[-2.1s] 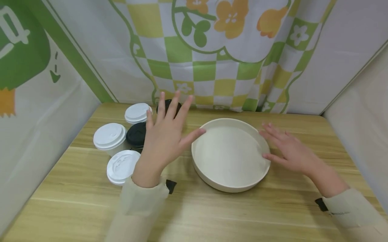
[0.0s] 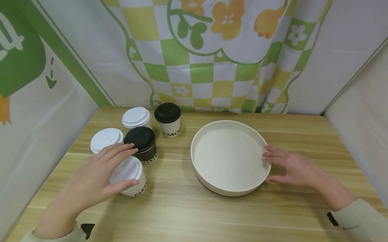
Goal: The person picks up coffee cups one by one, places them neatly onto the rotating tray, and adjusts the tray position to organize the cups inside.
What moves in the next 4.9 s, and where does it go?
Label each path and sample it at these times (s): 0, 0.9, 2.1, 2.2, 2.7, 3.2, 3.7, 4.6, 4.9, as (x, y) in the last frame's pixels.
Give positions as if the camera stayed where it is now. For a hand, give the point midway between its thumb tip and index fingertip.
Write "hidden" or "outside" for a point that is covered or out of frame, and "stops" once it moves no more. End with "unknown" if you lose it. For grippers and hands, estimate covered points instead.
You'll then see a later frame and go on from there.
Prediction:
white paper coffee cup with white lid: (129, 176) (130, 176) (143, 172) (145, 170) (161, 159) (179, 148) (202, 146) (229, 168) (230, 170)
left hand: (135, 165) (134, 172) (145, 167) (147, 166) (163, 156) (181, 146) (204, 144) (230, 166) (232, 169)

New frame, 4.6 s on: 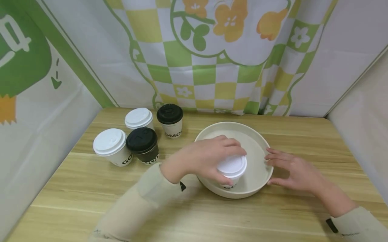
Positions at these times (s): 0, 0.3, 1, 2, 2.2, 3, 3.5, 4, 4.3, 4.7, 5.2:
left hand: (233, 168) (234, 171) (236, 174) (214, 150) (201, 145) (158, 135) (132, 131) (123, 135) (122, 136) (122, 138) (119, 142)

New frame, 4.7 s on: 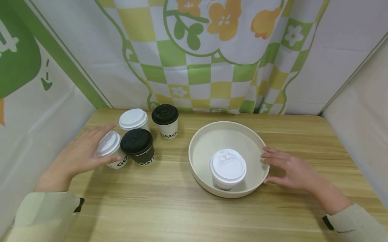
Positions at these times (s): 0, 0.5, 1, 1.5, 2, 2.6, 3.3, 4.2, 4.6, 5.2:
white paper coffee cup with white lid: (228, 169) (228, 169) (228, 169) (228, 169) (228, 169) (228, 169) (226, 169) (222, 168) (222, 168) (218, 166)
white paper coffee cup with white lid: (111, 149) (111, 150) (109, 152) (109, 152) (110, 157) (126, 168) (141, 170) (152, 164) (153, 166) (156, 164)
left hand: (116, 140) (113, 144) (111, 145) (111, 146) (113, 153) (129, 167) (144, 169) (155, 166) stops
right hand: (255, 170) (255, 170) (255, 170) (255, 170) (255, 169) (255, 170) (254, 171) (255, 171) (257, 160) (257, 164)

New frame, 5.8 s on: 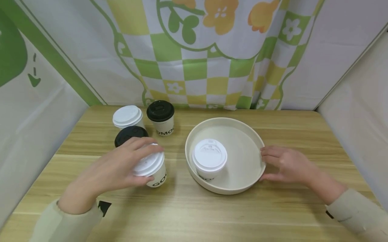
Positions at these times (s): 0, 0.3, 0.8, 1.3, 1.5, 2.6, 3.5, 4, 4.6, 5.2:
white paper coffee cup with white lid: (210, 160) (207, 158) (206, 157) (204, 155) (203, 154) (200, 145) stops
white paper coffee cup with white lid: (150, 166) (154, 164) (156, 161) (155, 161) (155, 161) (160, 163) (177, 166) (190, 170) (210, 168) (223, 166)
left hand: (155, 163) (157, 161) (159, 159) (158, 159) (158, 159) (162, 162) (180, 166) (192, 170) (211, 170) (224, 168)
right hand: (253, 166) (251, 170) (254, 162) (253, 163) (253, 165) (250, 176) stops

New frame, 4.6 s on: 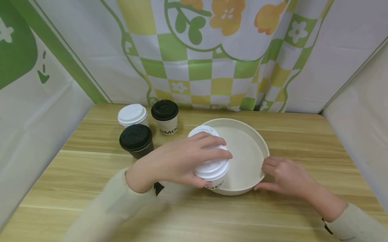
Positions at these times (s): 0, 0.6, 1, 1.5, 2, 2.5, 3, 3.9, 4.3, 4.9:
white paper coffee cup with white lid: (213, 167) (226, 166) stops
left hand: (214, 169) (227, 168) (229, 172) (228, 174) (229, 176) (230, 175) (231, 176) (209, 155) (174, 140) (145, 136)

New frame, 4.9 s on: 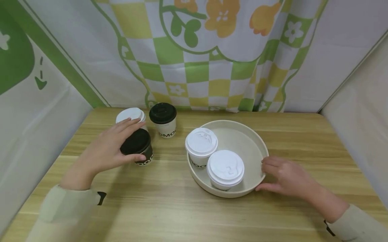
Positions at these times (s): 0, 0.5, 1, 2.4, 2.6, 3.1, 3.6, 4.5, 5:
black paper coffee cup with black lid: (138, 147) (138, 147) (140, 148) (141, 151) (141, 152) (143, 153) (145, 156) (148, 154) (151, 155)
left hand: (142, 139) (146, 140) (147, 143) (147, 147) (147, 147) (148, 147) (150, 150) (155, 148) (157, 149)
right hand: (253, 180) (253, 180) (253, 180) (253, 180) (253, 180) (253, 181) (253, 181) (249, 184) (256, 163)

